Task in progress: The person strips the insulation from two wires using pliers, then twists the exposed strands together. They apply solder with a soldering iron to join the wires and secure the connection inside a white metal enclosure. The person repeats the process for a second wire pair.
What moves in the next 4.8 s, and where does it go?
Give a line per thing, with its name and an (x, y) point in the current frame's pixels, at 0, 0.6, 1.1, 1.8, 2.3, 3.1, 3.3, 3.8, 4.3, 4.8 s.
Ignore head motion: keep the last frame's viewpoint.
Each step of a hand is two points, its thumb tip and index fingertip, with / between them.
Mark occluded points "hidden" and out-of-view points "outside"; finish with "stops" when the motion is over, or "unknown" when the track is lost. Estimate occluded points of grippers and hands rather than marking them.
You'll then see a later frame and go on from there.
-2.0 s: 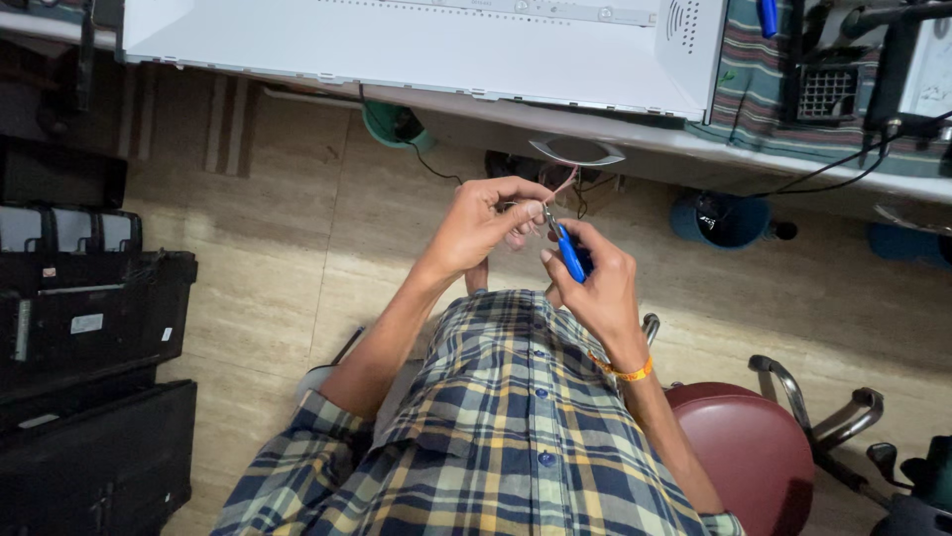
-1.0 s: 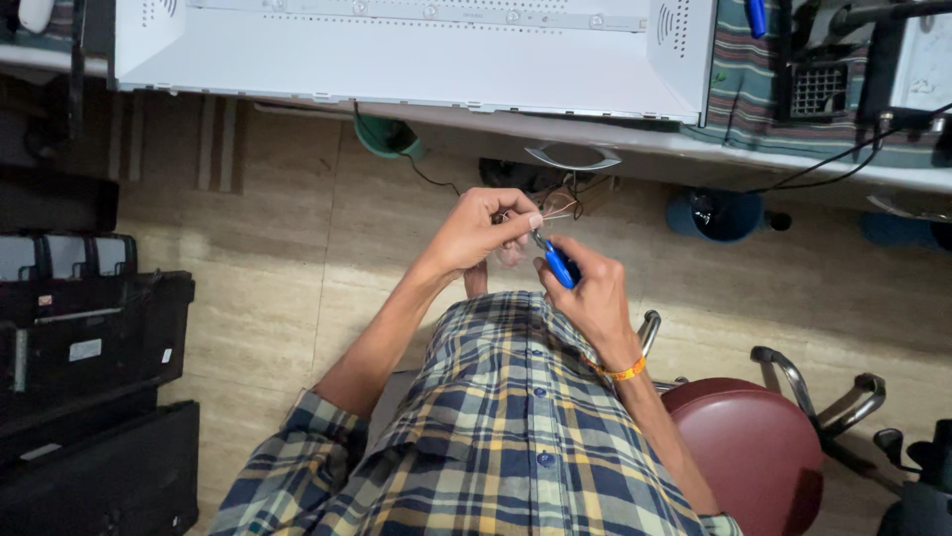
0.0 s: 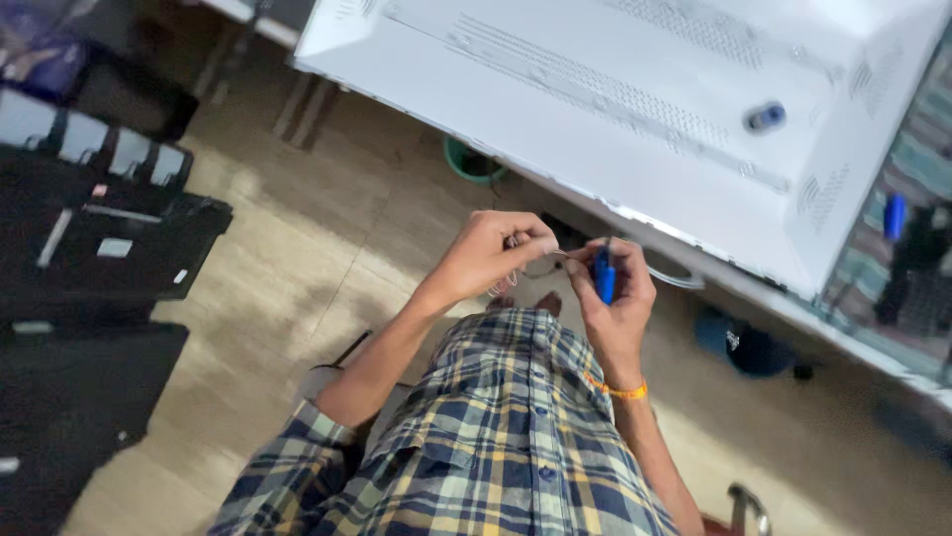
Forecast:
blue-handled cutting pliers: (604, 274) (622, 258) (589, 214) (641, 156) (612, 57) (601, 34) stops
coiled bundle of thin wire: (515, 265) hidden hidden outside outside hidden hidden hidden hidden hidden
length of thin red and black wire: (559, 258) (573, 268) (550, 197) (502, 154) (533, 121) (608, 160) (623, 185) (670, 158) (743, 192) (633, 195)
left hand: (546, 242)/(547, 241) outside outside (545, 93)/(554, 107) (556, 61)/(565, 66) (615, 41)/(622, 52) (652, 52)/(657, 61) (779, 28)/(786, 34) (750, 193)/(745, 188) (735, 210)/(728, 214)
right hand: (575, 263)/(594, 252) (587, 250)/(611, 239) (554, 203)/(581, 196) (625, 139)/(634, 141) (618, 50)/(620, 31) (600, 261)/(581, 260) (612, 273)/(603, 270) (631, 249)/(634, 239) (765, 202)/(767, 191) (752, 216)/(745, 224)

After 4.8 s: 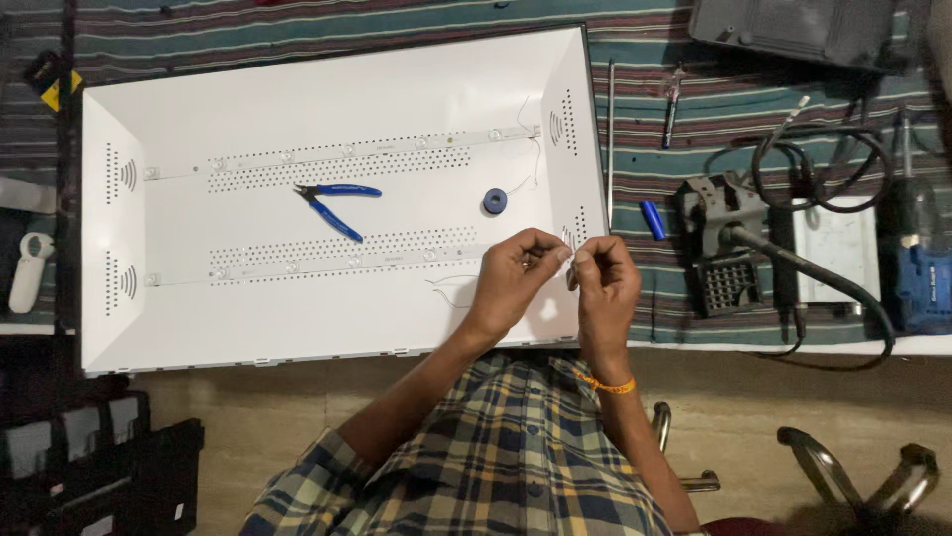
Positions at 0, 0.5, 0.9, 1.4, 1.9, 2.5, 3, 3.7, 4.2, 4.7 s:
grey soldering iron: (776, 253) (790, 265) (870, 308) (655, 295) (655, 274) (653, 268) (653, 267) (654, 219) (688, 237) (757, 265)
length of thin red and black wire: (473, 283) (457, 285) (461, 289) (500, 298) (510, 258) (512, 267) (512, 266) (498, 250) (506, 256) (472, 225)
left hand: (564, 252)/(564, 253) (541, 240)/(543, 247) (548, 246)/(552, 248) (594, 228)/(593, 235) (609, 203)/(606, 214) (609, 201)/(605, 214) (608, 198)/(602, 211) (605, 211)/(593, 218) (607, 233)/(587, 246) (602, 207)/(597, 210)
right hand: (579, 251)/(580, 259) (781, 253)/(814, 259) (869, 293)/(866, 289) (632, 279)/(653, 273) (633, 252)/(656, 251) (632, 249)/(653, 249) (632, 249)/(653, 248) (615, 213)/(640, 207) (673, 209)/(704, 214) (741, 238)/(755, 227)

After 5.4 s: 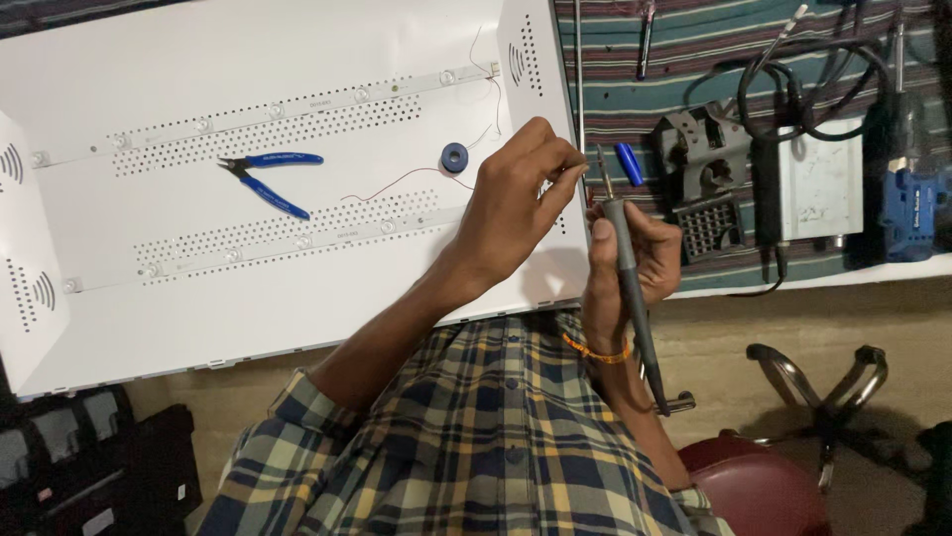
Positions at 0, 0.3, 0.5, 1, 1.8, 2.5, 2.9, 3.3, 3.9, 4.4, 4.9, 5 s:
grey soldering iron: (625, 256) (625, 254) (625, 255) (625, 253) (617, 218) (730, 205) (811, 213) (767, 191) (754, 202) stops
length of thin red and black wire: (431, 171) (430, 165) (431, 165) (426, 162) (425, 165) (432, 192) (499, 249) (502, 239) (542, 228) (499, 231) (485, 234) (483, 241)
left hand: (580, 172)/(579, 164) (584, 167)/(581, 162) (584, 169)/(580, 165) (587, 167)/(581, 166) (572, 190)/(580, 177) (558, 191)/(548, 195) (538, 168)/(530, 177) (532, 151)/(532, 160) (535, 138)/(543, 137) (473, 146)/(483, 139) (491, 182)/(493, 171) (488, 181)/(491, 172)
right hand: (606, 222)/(627, 212) (605, 223)/(625, 213) (606, 221)/(625, 213) (608, 220)/(626, 211) (593, 169)/(604, 165) (712, 173)/(719, 166) (769, 184)/(778, 187) (717, 172)/(735, 169) (536, 169)/(538, 152) (481, 163)/(475, 160) (508, 178)/(491, 192) (513, 177)/(500, 192)

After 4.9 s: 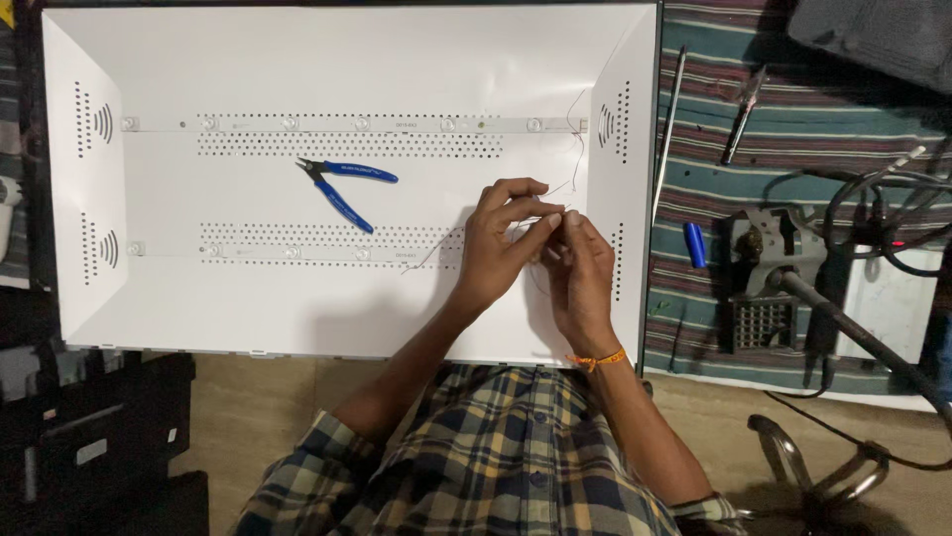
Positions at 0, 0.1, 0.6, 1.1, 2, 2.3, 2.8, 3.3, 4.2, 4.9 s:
length of thin red and black wire: (535, 268) (532, 274) (558, 273) (549, 255) (578, 266) (581, 268) (572, 282) (576, 294) (563, 312) (562, 312)
short black lead wire: (579, 159) (579, 159) (579, 159) (579, 159) (579, 159) (579, 159) (581, 157) (584, 155) (586, 148) (587, 142)
left hand: (553, 220)/(557, 210) (549, 218)/(554, 209) (566, 220)/(571, 205) (541, 121)/(551, 122) (522, 161)/(527, 147) (553, 174)/(558, 156) (560, 190)/(569, 190) (570, 188)/(575, 191) (568, 211)/(571, 201) (564, 200)/(560, 200)
right hand: (570, 219)/(550, 228) (575, 218)/(558, 230) (575, 217)/(578, 201) (599, 182)/(592, 179) (570, 184)/(569, 174) (583, 184)/(580, 174) (594, 193)/(603, 184) (591, 195)/(593, 188) (582, 202)/(586, 191) (575, 201)/(578, 192)

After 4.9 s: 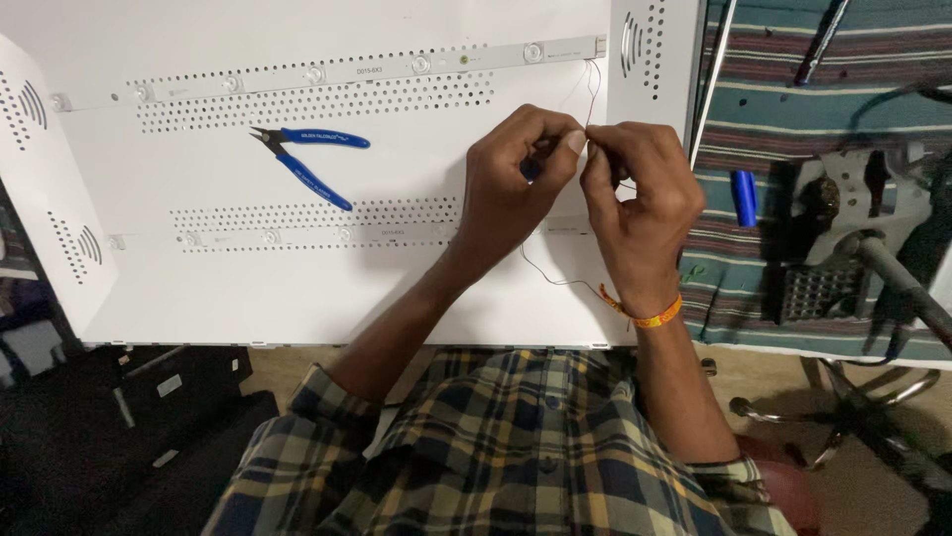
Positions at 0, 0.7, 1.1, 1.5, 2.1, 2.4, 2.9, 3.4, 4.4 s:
length of thin red and black wire: (574, 281) (594, 279) (601, 265) (571, 273) (586, 270) (582, 267) (580, 266) (580, 265) (587, 263)
short red lead wire: (586, 76) (586, 76) (586, 76) (562, 87) (581, 83) (579, 84) (583, 90) (586, 93) (588, 82)
left hand: (576, 141)/(573, 141) (546, 123)/(550, 122) (537, 103)/(544, 74) (541, 108)/(541, 78) (562, 114)/(546, 72) (557, 124)/(553, 126) (556, 133)/(554, 136) (551, 144)/(536, 147) (573, 144)/(580, 114)
right hand: (591, 143)/(594, 132) (627, 134)/(625, 129) (629, 121)/(619, 112) (552, 118)/(558, 97) (582, 117)/(587, 109) (579, 119)/(586, 112) (561, 137)/(574, 124) (578, 138)/(588, 134) (590, 130)/(587, 118)

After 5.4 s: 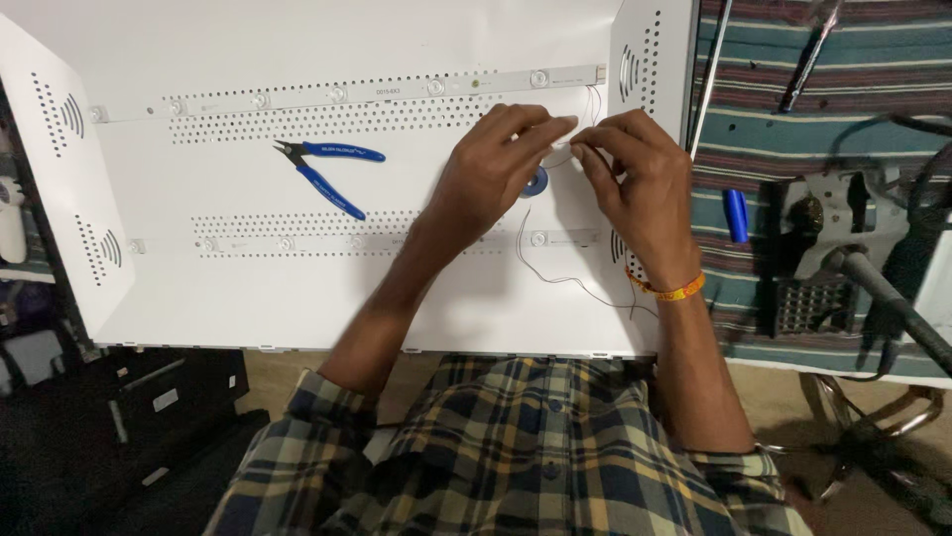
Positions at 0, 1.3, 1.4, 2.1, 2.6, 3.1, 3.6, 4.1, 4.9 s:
short black lead wire: (599, 103) (596, 121) stops
left hand: (545, 151)/(552, 127) (589, 169)/(592, 171) (590, 171)/(594, 170) (591, 179)/(596, 172) (594, 179)/(591, 175) (579, 165)/(569, 162) (572, 163)/(568, 169) (562, 170)/(570, 149) (556, 174)/(569, 153)
right hand: (579, 145)/(579, 137) (615, 178)/(618, 180) (610, 179)/(612, 179) (605, 177)/(609, 185) (599, 176)/(608, 185) (588, 162)/(590, 153) (594, 165)/(597, 161) (598, 168)/(602, 164) (591, 170)/(594, 163)

